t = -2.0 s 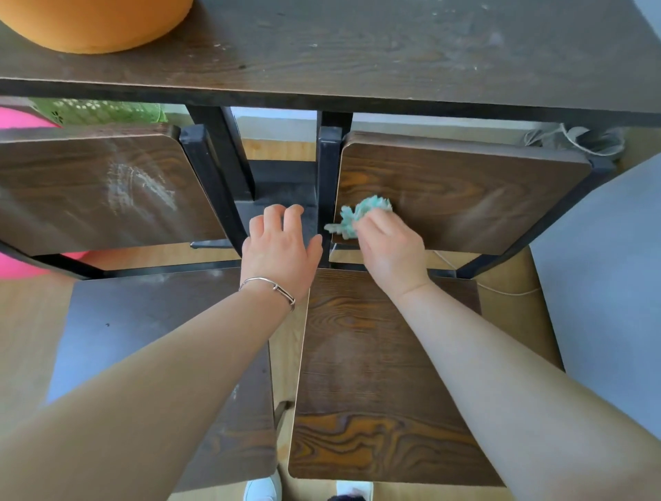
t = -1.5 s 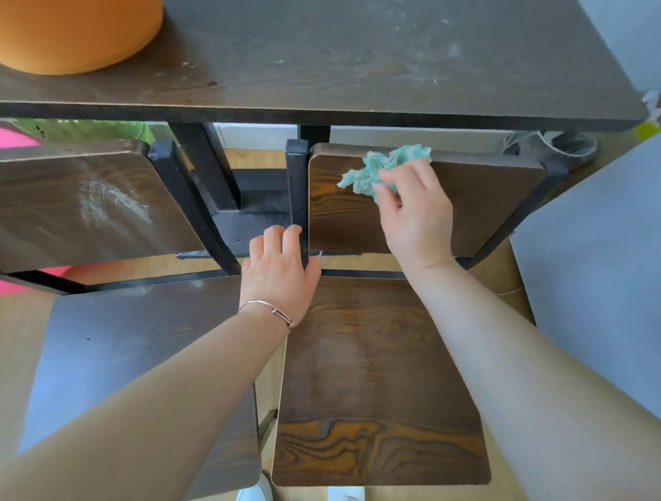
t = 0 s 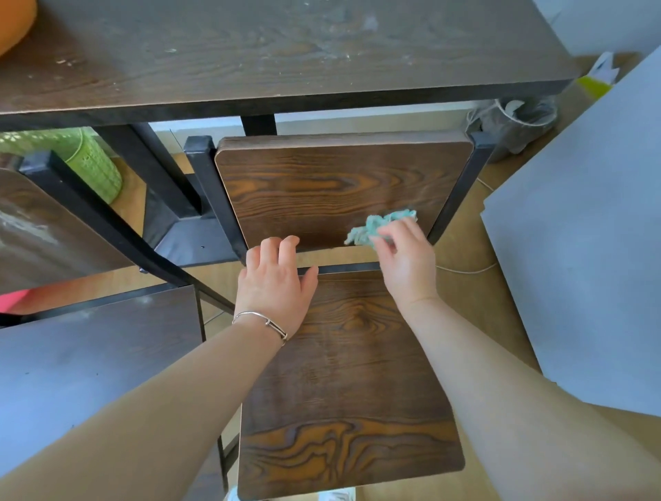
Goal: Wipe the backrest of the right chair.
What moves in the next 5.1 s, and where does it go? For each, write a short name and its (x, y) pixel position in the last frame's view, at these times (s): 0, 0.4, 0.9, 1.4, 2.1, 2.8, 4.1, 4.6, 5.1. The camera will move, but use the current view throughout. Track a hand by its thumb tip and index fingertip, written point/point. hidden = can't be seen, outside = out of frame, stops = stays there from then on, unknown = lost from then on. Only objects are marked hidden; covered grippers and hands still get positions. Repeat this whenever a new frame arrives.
small teal cleaning cloth: (381, 227) (416, 178) (429, 191) (423, 238) (447, 208) (443, 221) (300, 360) (221, 222) (247, 268)
left hand: (311, 263)/(292, 234) (331, 260)/(312, 232) (345, 271)/(326, 241) (355, 259)/(336, 231) (368, 262)/(350, 233) (359, 275)/(343, 246) (257, 343)/(242, 318) (204, 314)/(188, 288) (196, 310)/(180, 287)
right hand: (374, 236)/(379, 236) (406, 189)/(418, 194) (422, 199)/(433, 202) (418, 247)/(425, 251) (441, 217)/(449, 220) (440, 227)/(449, 232) (301, 362)/(307, 367) (226, 223)/(236, 229) (252, 266)/(257, 272)

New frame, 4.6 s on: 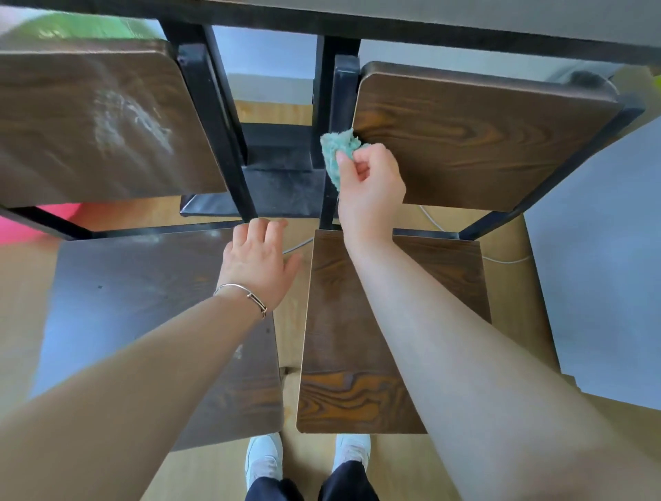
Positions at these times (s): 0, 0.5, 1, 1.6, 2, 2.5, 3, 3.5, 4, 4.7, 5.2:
small teal cleaning cloth: (340, 154) (327, 214) (354, 229) (470, 274) (475, 321) (457, 294) (369, 396) (435, 369) (311, 407) (329, 358) (443, 383)
left hand: (297, 248)/(279, 221) (281, 245)/(264, 222) (304, 256)/(289, 234) (363, 275)/(347, 252) (394, 295)/(378, 270) (386, 294)/(369, 269) (363, 328)/(347, 301) (329, 355)/(314, 326) (298, 375)/(284, 343) (299, 350)/(283, 322) (326, 368)/(312, 337)
right hand: (345, 155)/(353, 164) (332, 213)/(337, 219) (358, 228)/(365, 227) (474, 272)/(477, 273) (479, 315)/(483, 320) (459, 301)/(459, 296) (370, 415)/(368, 409) (441, 376)/(438, 367) (326, 428)/(322, 418) (336, 379)/(332, 375) (449, 402)/(446, 394)

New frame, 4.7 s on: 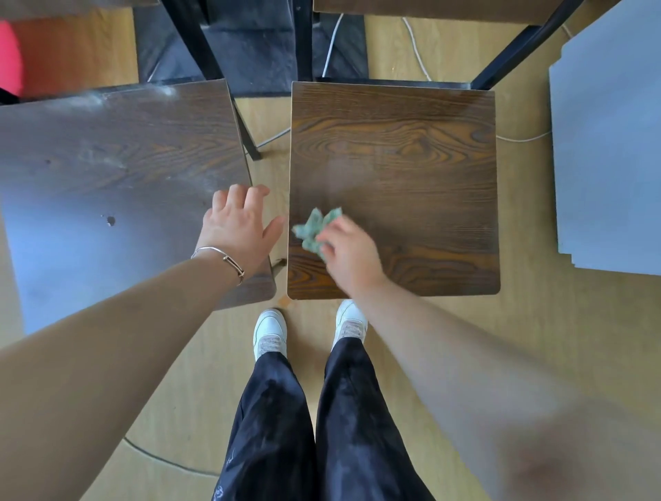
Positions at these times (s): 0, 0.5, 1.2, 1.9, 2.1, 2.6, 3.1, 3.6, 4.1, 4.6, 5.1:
small teal cleaning cloth: (317, 229) (439, 250) (396, 273) (295, 263) (372, 206) (393, 191) (384, 198) (402, 178) (471, 115) (536, 50) outside
left hand: (280, 216)/(262, 190) (312, 234)/(297, 205) (284, 239)/(271, 212) (244, 255)/(224, 230) (267, 245)/(248, 218) (312, 229)/(294, 202) (325, 225)/(307, 200) (331, 195)/(310, 163) (372, 100)/(340, 50) outside outside
right hand: (326, 250)/(322, 246) (444, 268)/(441, 260) (395, 288)/(391, 283) (300, 266)/(298, 261) (376, 208)/(372, 197) (390, 214)/(391, 199) (386, 212)/(402, 182) (403, 179)/(412, 167) (471, 119)/(483, 105) (544, 32)/(548, 37) outside

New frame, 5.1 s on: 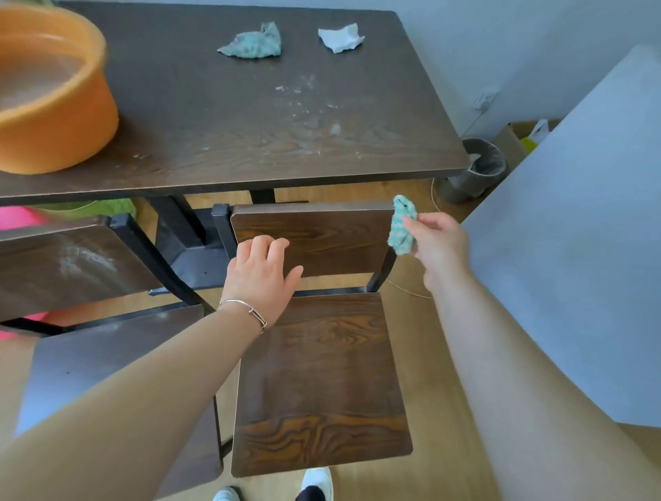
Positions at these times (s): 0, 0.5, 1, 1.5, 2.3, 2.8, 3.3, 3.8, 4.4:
small teal cleaning cloth: (402, 225) (397, 203) (290, 207) (208, 204) (371, 202) (406, 205) (233, 207) (240, 264) (278, 235)
left hand: (299, 263)/(284, 238) (301, 223)/(286, 198) (212, 232)/(199, 208) (181, 230)/(168, 206) (274, 231)/(261, 208) (246, 226)/(227, 205) (200, 257)/(183, 235) (191, 286)/(180, 265) (206, 290)/(197, 271)
right hand: (407, 218)/(415, 217) (399, 193)/(407, 190) (295, 194)/(301, 195) (218, 205)/(222, 197) (375, 198)/(381, 190) (413, 198)/(417, 194) (241, 203)/(243, 199) (250, 278)/(249, 264) (277, 232)/(288, 230)

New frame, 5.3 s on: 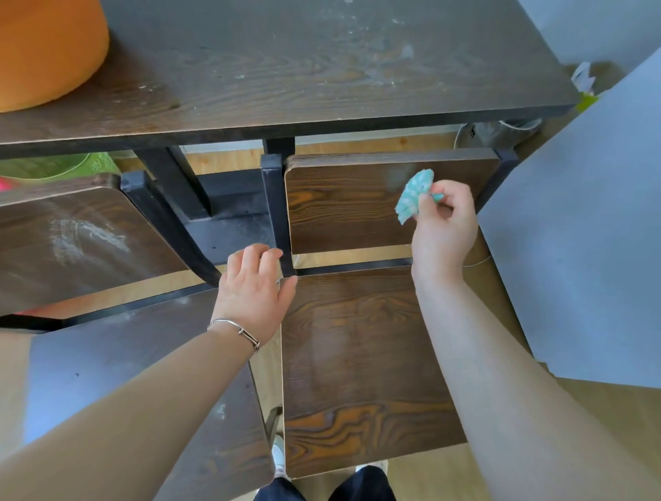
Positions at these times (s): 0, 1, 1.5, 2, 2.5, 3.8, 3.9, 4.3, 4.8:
small teal cleaning cloth: (415, 195) (490, 183) (430, 259) (407, 296) (406, 303) (393, 261) (392, 260) (345, 265) (303, 271)
left hand: (290, 276)/(275, 252) (344, 280)/(324, 260) (340, 290)/(321, 272) (347, 311)/(332, 294) (353, 312)/(337, 295) (356, 289)/(342, 273) (355, 289)/(340, 273) (331, 295)/(316, 281) (291, 307)/(276, 294)
right hand: (425, 194)/(433, 184) (495, 180)/(500, 186) (431, 256)/(437, 257) (405, 309)/(408, 298) (408, 310)/(400, 282) (393, 268)/(395, 256) (395, 267)/(394, 255) (346, 271)/(343, 259) (303, 271)/(303, 266)

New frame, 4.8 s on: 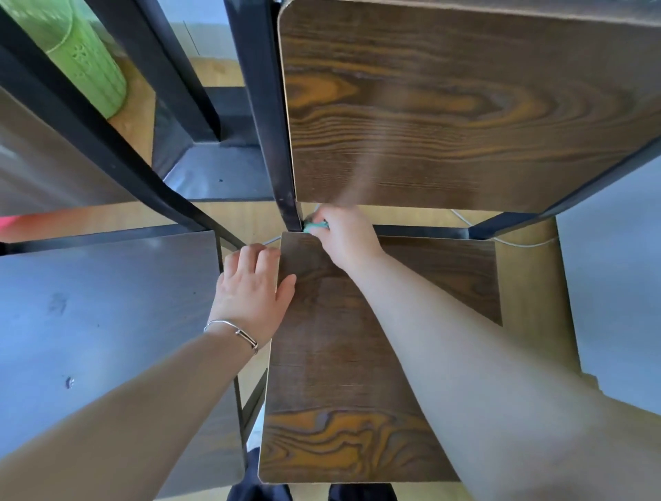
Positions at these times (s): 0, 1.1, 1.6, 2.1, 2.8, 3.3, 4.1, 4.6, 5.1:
small teal cleaning cloth: (315, 226) (432, 241) (289, 296) (291, 292) (389, 270) (317, 424) (364, 418) (456, 392) (468, 434)
left hand: (289, 275)/(273, 254) (295, 288)/(279, 263) (254, 313)/(239, 285) (248, 332)/(235, 302) (277, 346)/(262, 317) (293, 371)/(274, 341) (330, 411)/(311, 377) (307, 435)/(291, 401) (291, 438)/(276, 402)
right hand: (314, 226)/(316, 220) (432, 243)/(434, 234) (286, 305)/(285, 293) (292, 300)/(291, 292) (391, 273)/(393, 261) (327, 436)/(320, 425) (368, 428)/(361, 413) (456, 403)/(456, 394) (468, 443)/(473, 436)

